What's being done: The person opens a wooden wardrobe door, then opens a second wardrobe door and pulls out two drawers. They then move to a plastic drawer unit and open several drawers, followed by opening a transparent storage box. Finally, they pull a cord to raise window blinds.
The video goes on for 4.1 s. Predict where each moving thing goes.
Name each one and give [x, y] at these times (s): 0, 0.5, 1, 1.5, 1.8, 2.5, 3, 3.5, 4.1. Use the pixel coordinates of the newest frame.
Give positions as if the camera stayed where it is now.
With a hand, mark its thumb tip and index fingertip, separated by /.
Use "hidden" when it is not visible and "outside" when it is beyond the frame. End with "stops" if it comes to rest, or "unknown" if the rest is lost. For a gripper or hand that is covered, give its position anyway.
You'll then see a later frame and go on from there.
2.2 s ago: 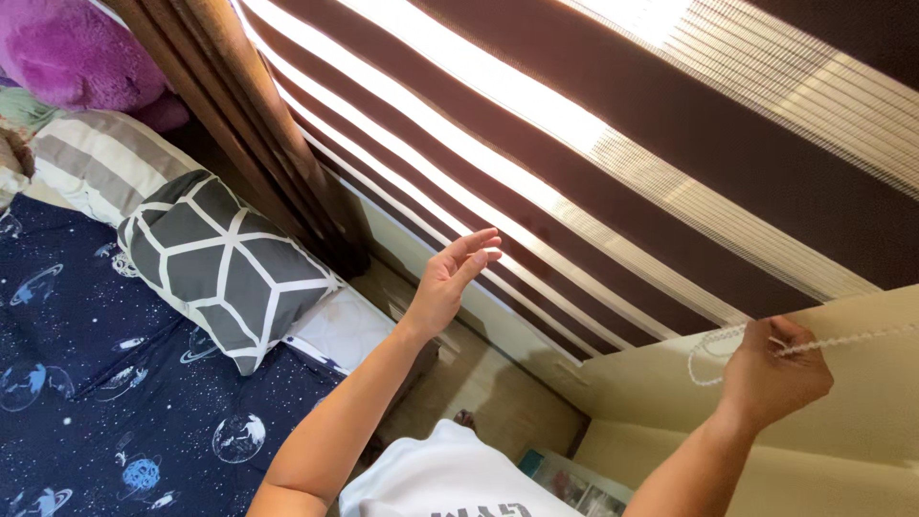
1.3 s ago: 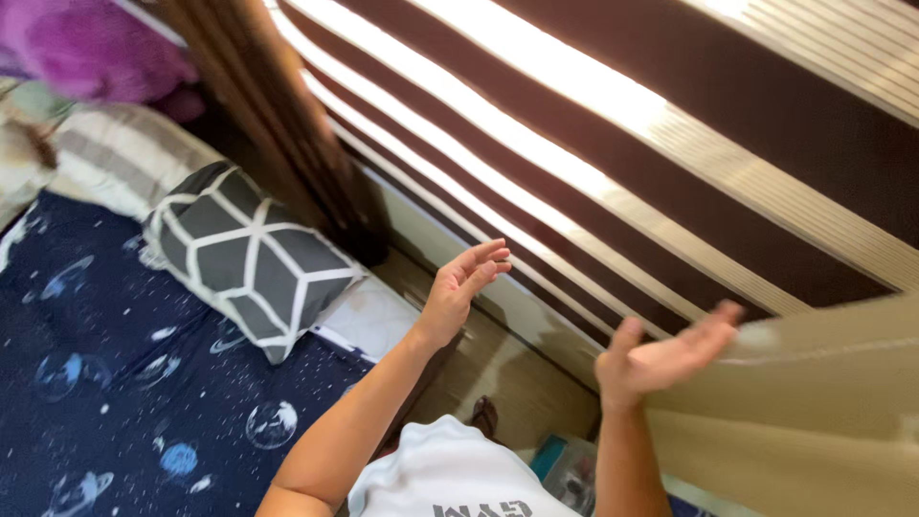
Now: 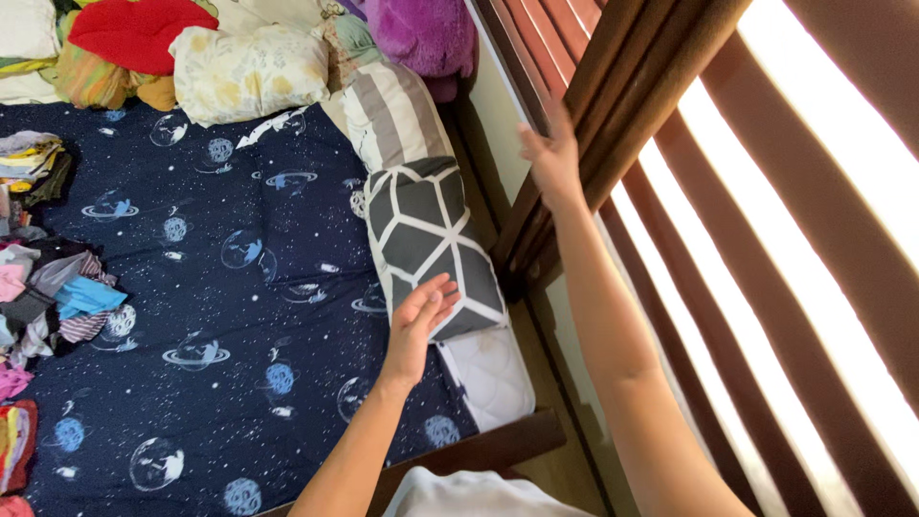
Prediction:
brown curtain: [617, 101] [703, 94] [691, 109] [623, 120] [601, 143] [613, 162] stops
left hand: [435, 293]/[447, 276] [553, 159]/[554, 150] [576, 187]/[572, 178] [444, 307]/[443, 298] [404, 349]/[406, 333] [245, 440]/[256, 412] [222, 362]/[243, 313] [174, 67]/[191, 43] [6, 66]/[98, 95]
right hand: [526, 126]/[559, 96] [659, 133]/[710, 126] [648, 138]/[713, 122] [556, 161]/[612, 126] [501, 229]/[548, 181] [375, 375]/[409, 321] [374, 312]/[420, 261] [334, 94]/[366, 40] outside

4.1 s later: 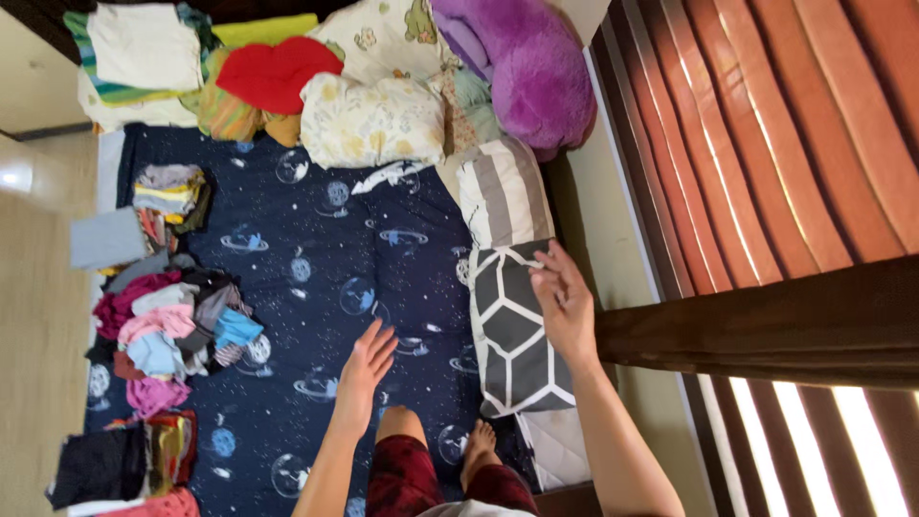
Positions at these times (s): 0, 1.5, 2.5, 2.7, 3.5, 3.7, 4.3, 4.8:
brown curtain: [768, 330] [768, 330] [768, 330] [768, 330] outside outside outside outside
left hand: [355, 339]/[378, 319] outside outside outside outside outside outside outside
right hand: [538, 277]/[555, 243] [614, 78]/[650, 62] outside outside outside outside outside outside

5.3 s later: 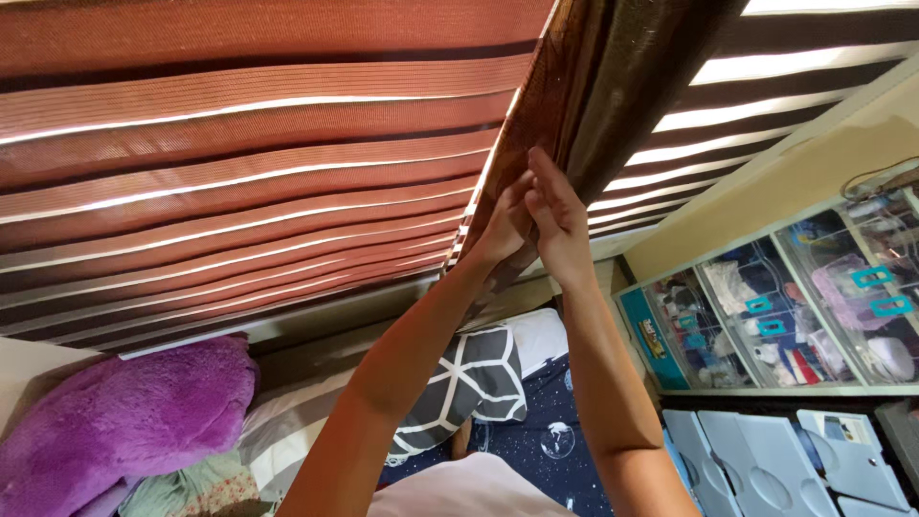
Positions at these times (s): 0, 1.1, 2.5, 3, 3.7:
brown curtain: [596, 122] [588, 111] [589, 105] [566, 128] [521, 191]
white beaded blind cord: hidden [528, 131] [519, 160] [485, 190] hidden
brown striped zebra blind: [251, 165] [253, 156] [253, 162] [236, 187] [236, 187]
left hand: [540, 185]/[552, 166] [505, 183]/[502, 187] [494, 229]/[488, 233] [482, 260]/[445, 226] [436, 393]/[433, 345]
right hand: [532, 192]/[541, 150] [546, 184]/[568, 141] [524, 185]/[543, 137] [501, 208]/[511, 163] [537, 381]/[560, 353]

